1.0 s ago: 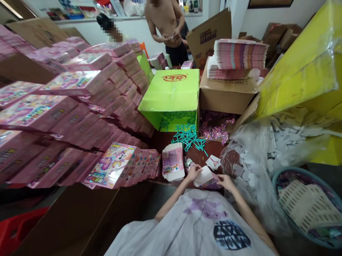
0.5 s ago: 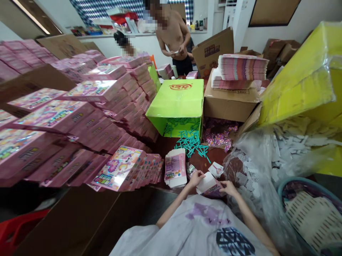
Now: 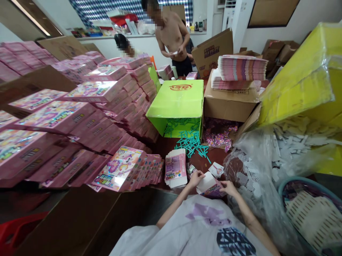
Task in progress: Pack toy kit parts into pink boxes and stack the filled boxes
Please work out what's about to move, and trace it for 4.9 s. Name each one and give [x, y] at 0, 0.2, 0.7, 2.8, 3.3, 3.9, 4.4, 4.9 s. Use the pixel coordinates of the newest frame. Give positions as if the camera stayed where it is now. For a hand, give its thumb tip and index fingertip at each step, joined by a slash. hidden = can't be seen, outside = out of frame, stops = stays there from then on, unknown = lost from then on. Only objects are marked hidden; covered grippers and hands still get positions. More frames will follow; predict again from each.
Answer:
left hand: [204, 175]/[203, 176] [204, 175]/[203, 176] [204, 174]/[202, 176] [203, 174]/[201, 176] [205, 179]/[203, 180] [210, 183]/[206, 186] [205, 182]/[204, 182] [206, 180]/[205, 180]
right hand: [221, 190]/[218, 181] [220, 190]/[217, 181] [220, 189]/[217, 181] [219, 189]/[216, 181] [216, 194]/[212, 190] [218, 173]/[217, 169] [218, 171]/[217, 166] [217, 174]/[219, 166]

